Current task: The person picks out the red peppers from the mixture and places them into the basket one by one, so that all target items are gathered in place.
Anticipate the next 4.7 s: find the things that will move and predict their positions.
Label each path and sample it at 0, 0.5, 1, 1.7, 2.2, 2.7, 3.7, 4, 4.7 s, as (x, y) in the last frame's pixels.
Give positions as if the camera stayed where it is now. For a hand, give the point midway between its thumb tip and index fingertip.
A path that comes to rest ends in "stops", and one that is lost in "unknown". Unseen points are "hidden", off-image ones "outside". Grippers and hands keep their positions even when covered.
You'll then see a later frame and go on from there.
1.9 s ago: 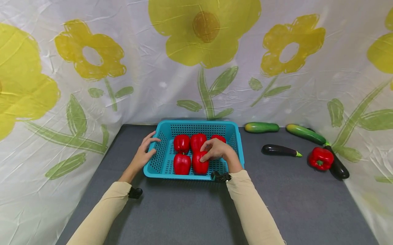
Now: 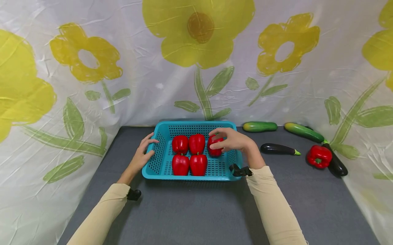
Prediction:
right hand: (206, 141) (217, 138) (234, 136) (266, 139) (285, 144) (301, 145) (314, 144) (309, 146) (310, 150)

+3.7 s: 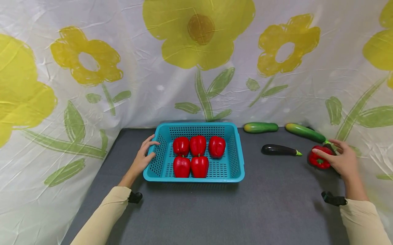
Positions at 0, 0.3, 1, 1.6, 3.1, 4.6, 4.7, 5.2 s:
red bell pepper: (320, 157) (320, 157) (321, 157) (320, 154) (294, 146) (265, 142) (264, 141) (263, 137)
right hand: (316, 144) (311, 147) (311, 150) (311, 149) (286, 143) (263, 140) (262, 139) (265, 136)

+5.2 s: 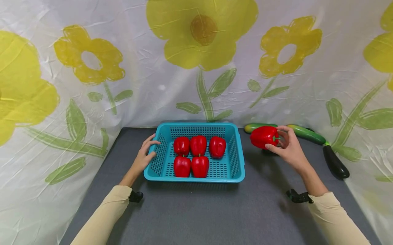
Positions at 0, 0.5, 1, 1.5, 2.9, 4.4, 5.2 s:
red bell pepper: (265, 137) (263, 141) (254, 141) (245, 142) (227, 143) (220, 152) (220, 159)
right hand: (266, 136) (261, 137) (253, 138) (244, 137) (223, 140) (217, 144) (215, 151)

